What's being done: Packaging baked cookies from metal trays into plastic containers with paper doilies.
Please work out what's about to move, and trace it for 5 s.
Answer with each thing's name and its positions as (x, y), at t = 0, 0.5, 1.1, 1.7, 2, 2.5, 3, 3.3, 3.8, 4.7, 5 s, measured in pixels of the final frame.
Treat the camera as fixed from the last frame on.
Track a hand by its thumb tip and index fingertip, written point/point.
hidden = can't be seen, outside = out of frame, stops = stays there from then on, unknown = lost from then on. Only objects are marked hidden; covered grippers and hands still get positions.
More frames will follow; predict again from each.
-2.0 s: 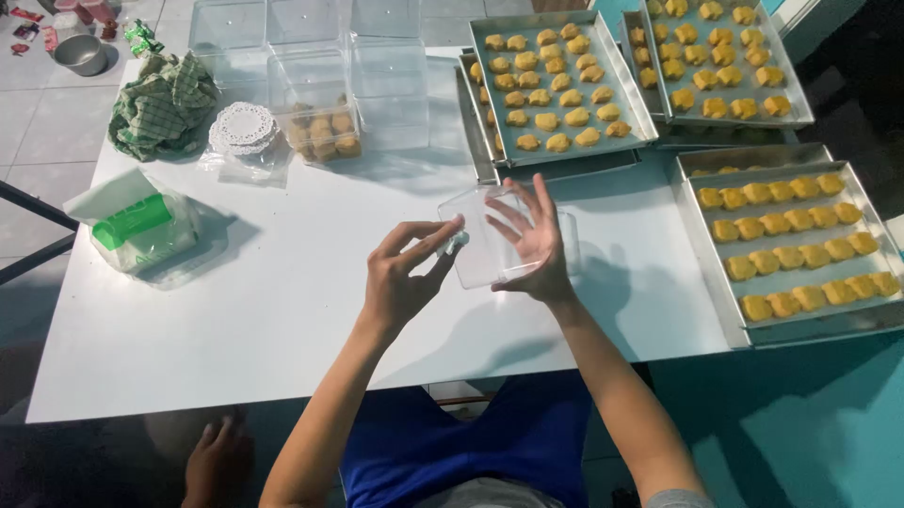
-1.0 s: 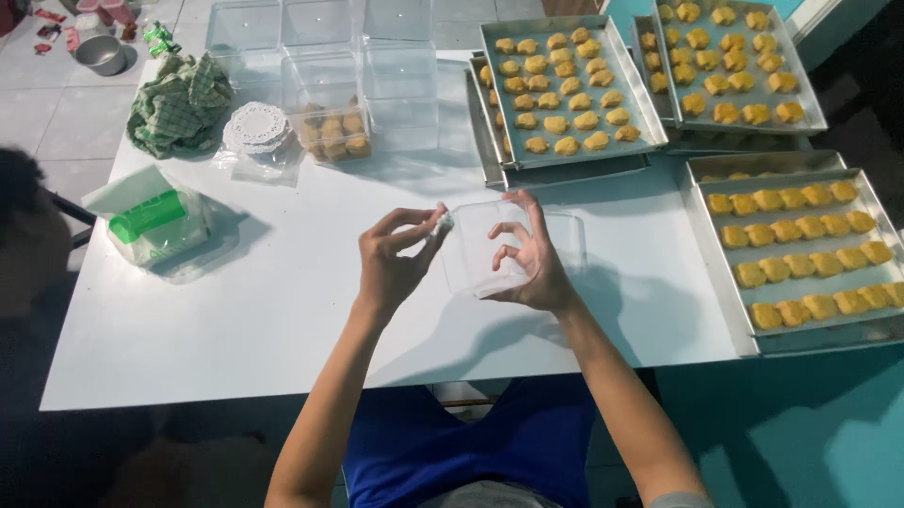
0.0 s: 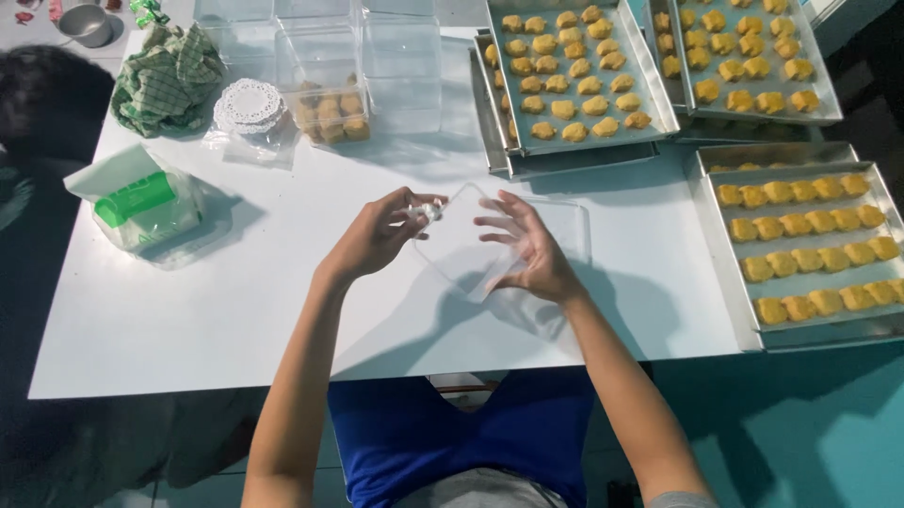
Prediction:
clear plastic container: (469, 241) (481, 230) (479, 227) (491, 229) (495, 236) (502, 228) (460, 274) (489, 251) (463, 249) stops
crumpled white wipe: (428, 212) (428, 203) (428, 209) (439, 203) (443, 207) (451, 235) (454, 227) (425, 236) (431, 205) (434, 211) (429, 215)
left hand: (428, 218)/(424, 214) (433, 207)/(434, 200) (428, 212)/(436, 211) (433, 203)/(432, 197) (436, 210)/(437, 204) (451, 239)/(446, 234) (442, 225)/(453, 221) (418, 240)/(428, 231) (429, 210)/(434, 203) (432, 215)/(435, 207) (423, 218)/(429, 210)
right hand: (488, 296)/(502, 191) (478, 285)/(524, 177) (524, 250)/(509, 186) (494, 287)/(529, 181) (499, 288)/(531, 180) (492, 284)/(546, 173) (482, 331)/(477, 210) (508, 309)/(500, 192) (506, 279)/(491, 205) (507, 296)/(475, 206) (492, 294)/(471, 212)

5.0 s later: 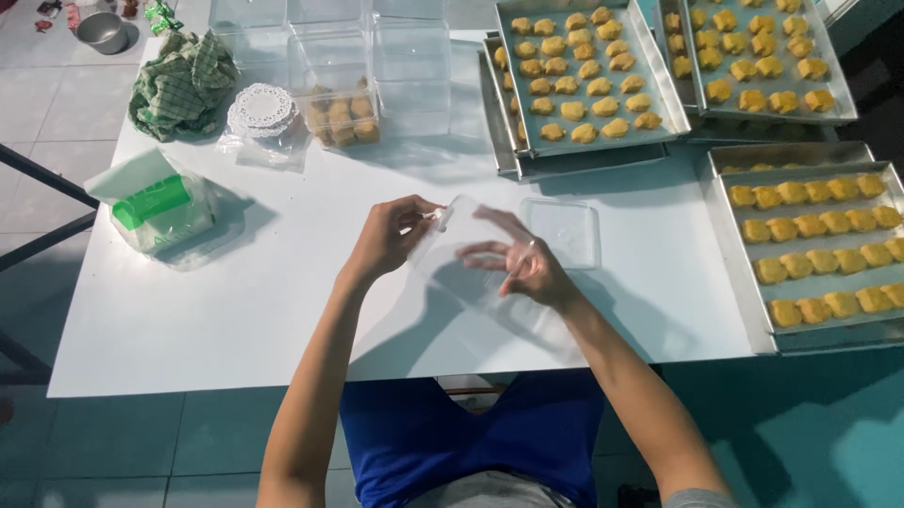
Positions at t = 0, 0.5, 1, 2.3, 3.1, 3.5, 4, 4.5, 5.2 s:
clear plastic container: (473, 255) (480, 219) (454, 249) (462, 241) (456, 254) (461, 250) (446, 258) stops
crumpled white wipe: (439, 217) (430, 231) (260, 225) (186, 265) stops
left hand: (433, 221)/(439, 213) (435, 236)/(433, 224) (261, 222)/(245, 226) (431, 291)/(417, 185) (429, 302)/(423, 207) (421, 291)/(420, 203) (436, 304)/(422, 203) (439, 305)/(420, 217) (266, 145)/(266, 137)
right hand: (501, 296)/(481, 215) (476, 272)/(523, 201) (450, 296)/(483, 212) (472, 281)/(505, 201) (495, 274)/(495, 218) (490, 277)/(502, 216) (480, 296)/(496, 209) (479, 300)/(489, 214) (461, 299)/(488, 213)

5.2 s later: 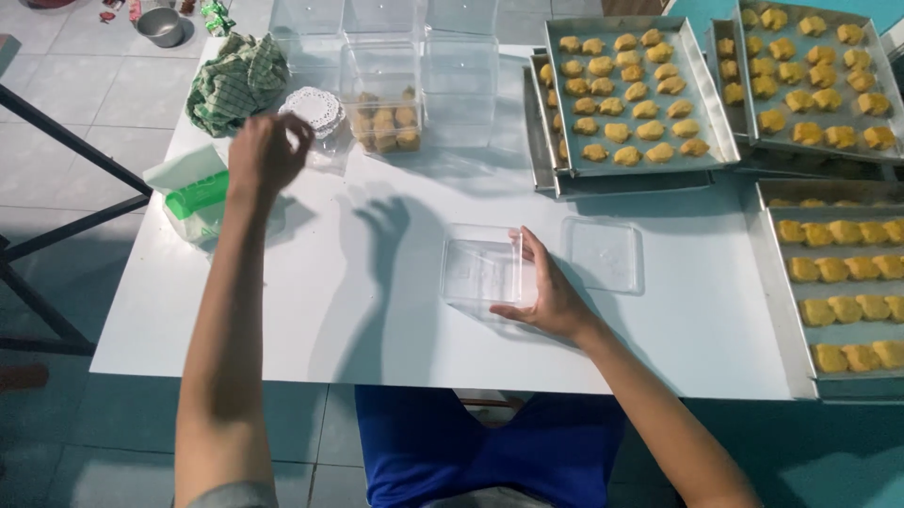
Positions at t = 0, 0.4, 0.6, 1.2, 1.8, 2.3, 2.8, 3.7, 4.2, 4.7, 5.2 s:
clear plastic container: (483, 268) (483, 265) (483, 265) (483, 265) (483, 265) (483, 265) (483, 265) (484, 261) (488, 261) (490, 268) (504, 293)
clear plastic lid: (602, 255) (602, 255) (602, 255) (602, 255) (602, 255) (602, 255) (602, 255) (602, 255) (602, 255) (601, 252) (563, 239)
white paper doily: (312, 110) (317, 108) (311, 111) (316, 113) (355, 123) (484, 273) (484, 274) (508, 296) stops
left hand: (313, 149)/(314, 141) (318, 134)/(316, 115) (312, 133)/(312, 127) (282, 106)/(280, 108) (331, 151)/(329, 146) (463, 278)/(459, 288) (466, 271)/(461, 262) (468, 272)/(458, 199) (474, 314)/(461, 206) (471, 322)/(466, 210) (466, 346)/(484, 239)
right hand: (491, 315)/(524, 231) (492, 315)/(524, 230) (492, 313)/(522, 229) (492, 312)/(522, 228) (493, 315)/(525, 230) (492, 319)/(523, 231) (492, 316)/(524, 231) (496, 312)/(526, 228) (503, 312)/(535, 224) (596, 297)/(624, 225) (561, 281)/(588, 210)

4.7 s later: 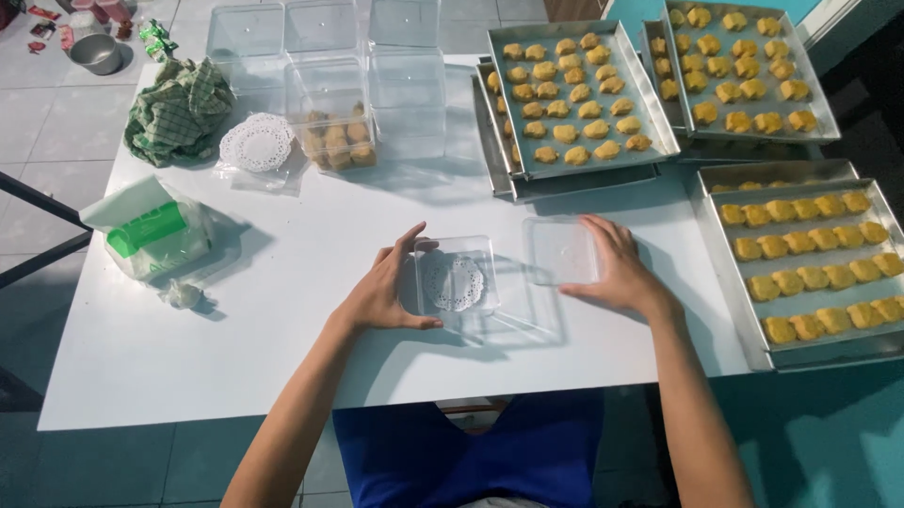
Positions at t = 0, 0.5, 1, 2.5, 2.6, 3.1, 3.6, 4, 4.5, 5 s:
clear plastic container: (455, 278) (471, 302) (477, 302) (480, 295) stops
clear plastic lid: (562, 251) (524, 241) (483, 239) (476, 232) stops
golden cookie: (732, 214) (732, 214) (732, 214) (732, 214) (740, 214) (741, 213) (710, 198) (543, 258) (470, 289) (462, 293)
left hand: (441, 334)/(426, 222) (437, 360)/(446, 250) (441, 359)/(448, 248) (456, 346)/(456, 246) (456, 345)/(456, 245) (454, 345)/(453, 245) (451, 347)/(449, 243) (448, 347)/(445, 247) stops
right hand: (562, 295)/(581, 222) (526, 283)/(546, 211) (519, 267)/(523, 214) (738, 229)/(740, 199) (735, 232)/(739, 202) (734, 227)/(736, 209) (707, 220)/(723, 184) (542, 281)/(540, 250) (471, 305)/(472, 282) (467, 308)/(469, 286)

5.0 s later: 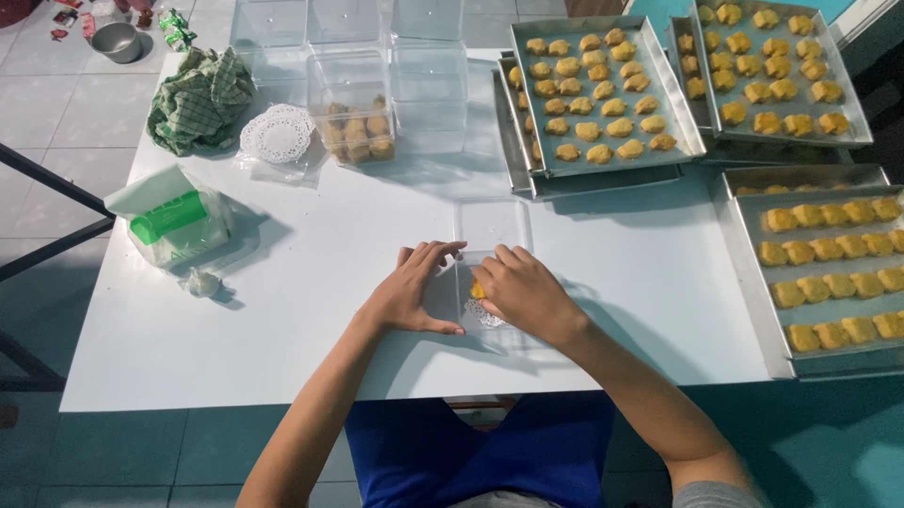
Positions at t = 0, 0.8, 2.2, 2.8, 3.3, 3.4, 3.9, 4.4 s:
golden cookie: (479, 288) (471, 281) (472, 274) stops
right hand: (483, 303)/(486, 281) (485, 294)/(482, 274) (496, 286)/(494, 270) (484, 284)/(485, 278) (476, 290)/(480, 269) (480, 288)/(480, 266) (660, 233)/(664, 220) (790, 271)/(781, 236)

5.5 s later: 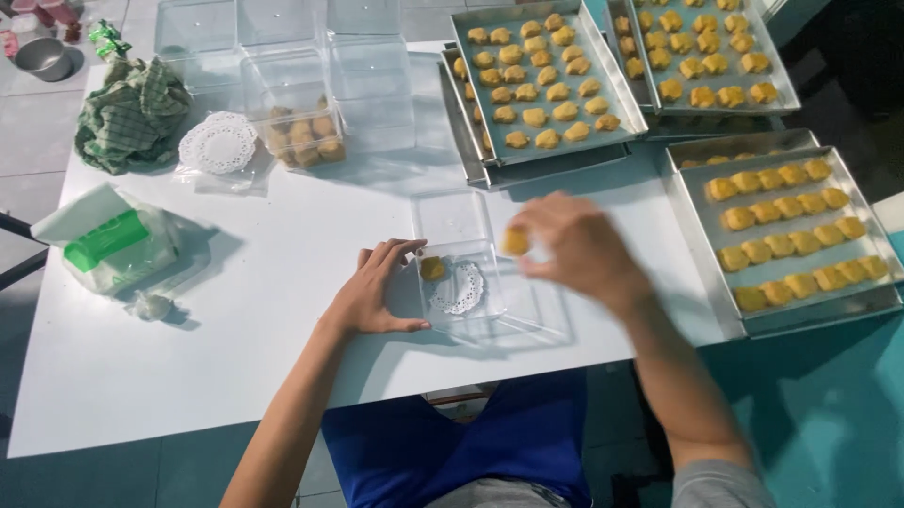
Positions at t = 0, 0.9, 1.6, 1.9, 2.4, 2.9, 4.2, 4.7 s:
golden cookie: (516, 241) (430, 264) stops
golden cookie: (739, 217) (739, 217) (739, 217) (739, 217) (739, 217) hidden (719, 205) (484, 249)
right hand: (525, 262)/(516, 231) (440, 279)/(442, 265) (434, 281)/(434, 262) (434, 282)/(434, 263) (451, 279)/(448, 252) (694, 196)/(708, 180) (704, 229)/(720, 199) (481, 268)/(479, 239)

